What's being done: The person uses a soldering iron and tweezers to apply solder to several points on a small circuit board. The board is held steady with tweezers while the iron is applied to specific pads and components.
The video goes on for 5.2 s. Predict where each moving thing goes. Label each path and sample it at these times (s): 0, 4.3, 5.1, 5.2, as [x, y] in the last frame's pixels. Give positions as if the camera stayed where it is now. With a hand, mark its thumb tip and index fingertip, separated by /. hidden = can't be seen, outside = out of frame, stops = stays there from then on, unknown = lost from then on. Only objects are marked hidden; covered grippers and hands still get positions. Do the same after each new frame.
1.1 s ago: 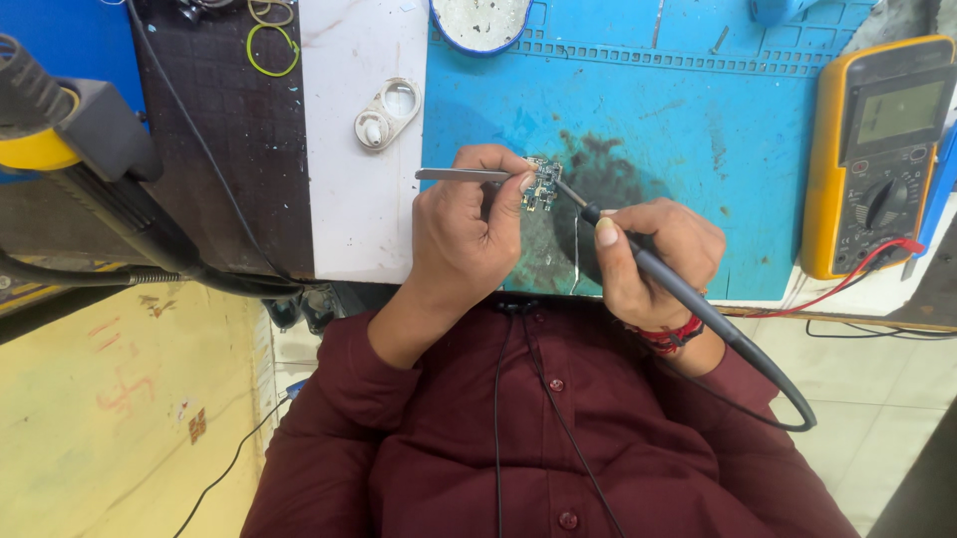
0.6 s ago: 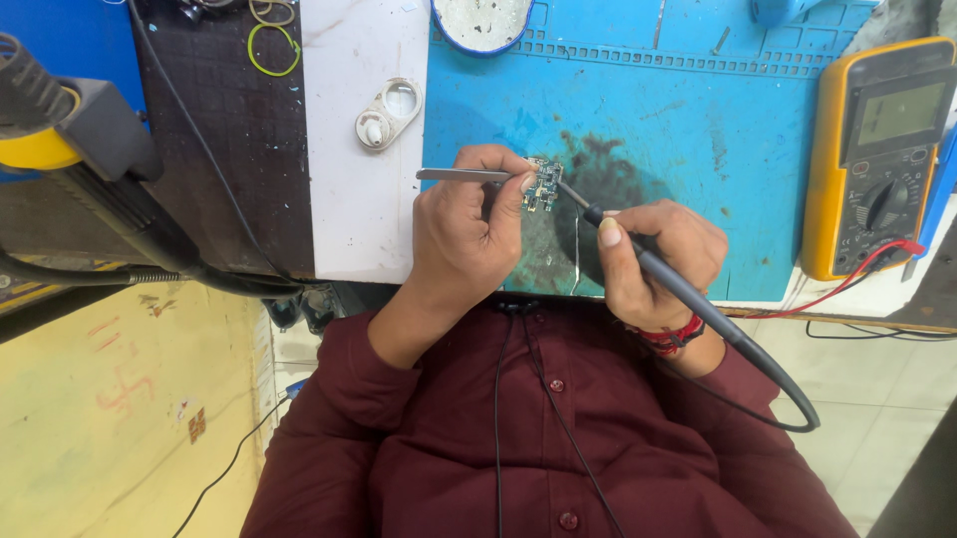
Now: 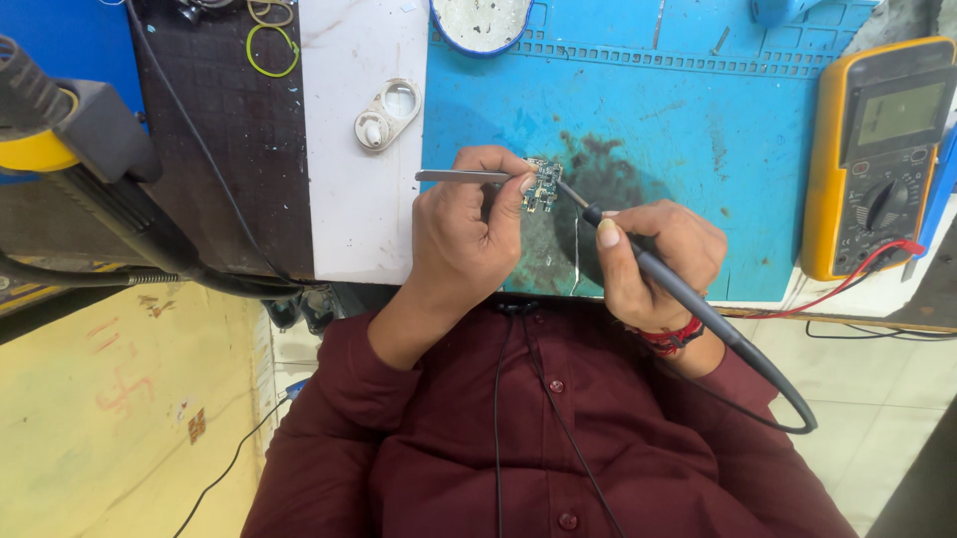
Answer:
metal tweezers: [476, 178] [448, 173] [452, 178] [455, 178]
small circuit board: [541, 184] [526, 164] stops
left hand: [526, 172]/[519, 166] [506, 167]/[505, 155] [514, 172]/[512, 160] [514, 171]/[511, 160]

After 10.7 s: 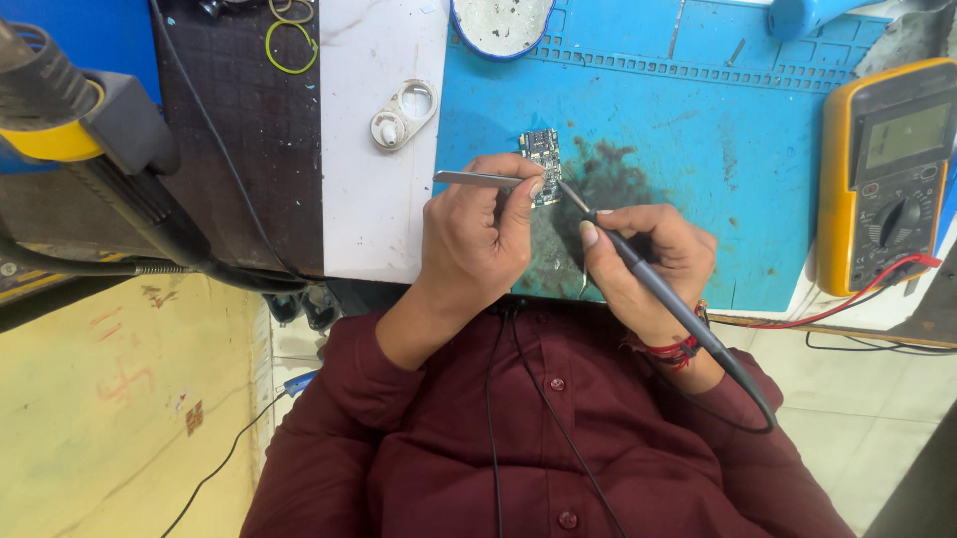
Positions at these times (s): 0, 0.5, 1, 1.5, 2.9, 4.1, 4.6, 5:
right hand: [593, 224]/[606, 220] [595, 225]/[610, 221] [595, 233]/[615, 214] [614, 224]/[623, 227] [598, 213]/[614, 217] [595, 214]/[609, 216] stops

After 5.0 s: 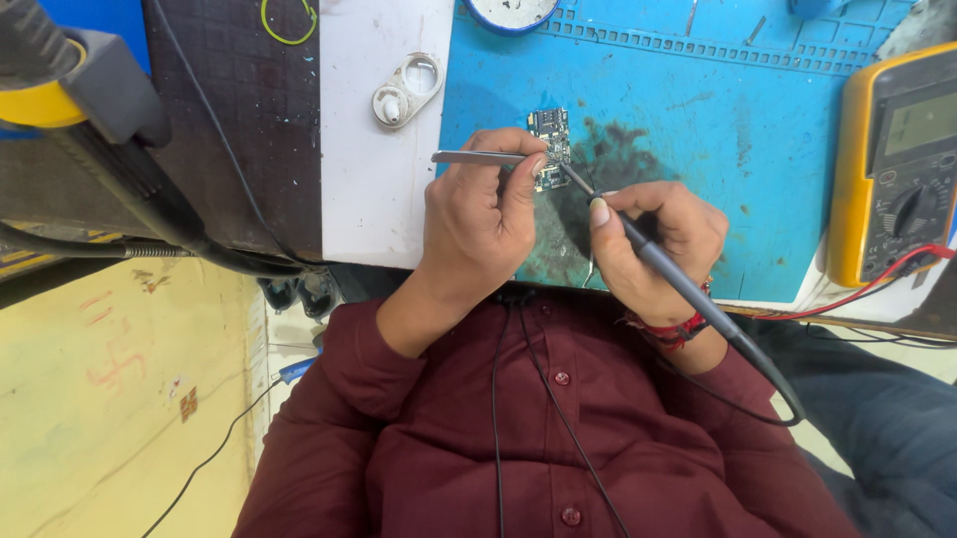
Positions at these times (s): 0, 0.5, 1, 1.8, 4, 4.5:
grey soldering iron: [655, 256] [659, 256] [657, 254] [659, 255] [598, 196] [660, 193]
metal tweezers: [489, 158] [491, 159] [491, 158] [489, 158] hidden [432, 257]
left hand: [537, 154]/[532, 148] [539, 156]/[534, 149] [541, 154]/[533, 147] [536, 154]/[531, 147] outside [490, 210]/[477, 176]
right hand: [602, 201]/[615, 203] [604, 199]/[619, 202] [604, 197]/[618, 201] [607, 197]/[621, 202] [553, 187]/[584, 121] [622, 174]/[672, 117]

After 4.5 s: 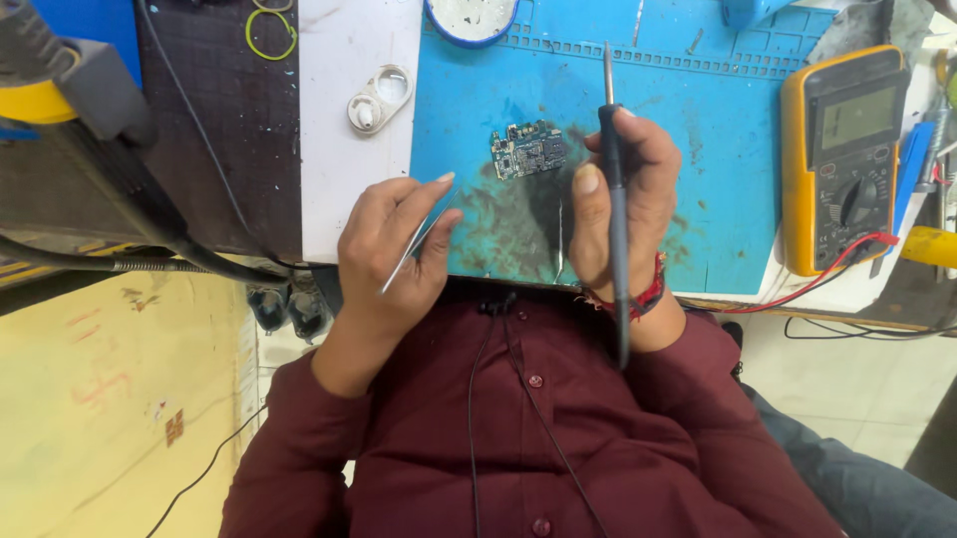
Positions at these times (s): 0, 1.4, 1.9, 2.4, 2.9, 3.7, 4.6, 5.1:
grey soldering iron: [616, 187] [624, 251] stops
metal tweezers: [405, 254] [442, 186] [451, 186] stops
left hand: [459, 208]/[445, 176] [497, 174]/[493, 155] [502, 173]/[499, 156] stops
right hand: [580, 171]/[621, 116] [574, 203]/[586, 200] stops

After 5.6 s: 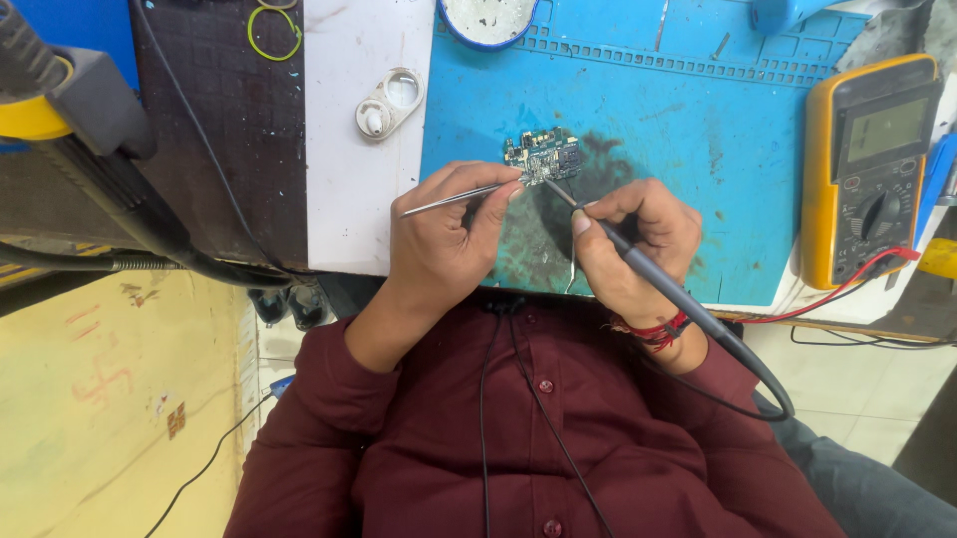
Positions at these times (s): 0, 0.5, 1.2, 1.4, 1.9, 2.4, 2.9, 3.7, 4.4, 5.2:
grey soldering iron: [641, 265] [641, 264] [641, 265] [641, 265] [634, 266] [632, 266] [632, 266] [639, 264] [634, 246] [645, 259]
right hand: [586, 213]/[599, 216] [584, 213]/[597, 216] [585, 213]/[598, 216] [586, 214]/[599, 217] [577, 215]/[590, 215] [575, 215]/[588, 215] [575, 214]/[588, 215] [583, 210]/[595, 213] [587, 197]/[613, 190] [584, 207]/[594, 208]

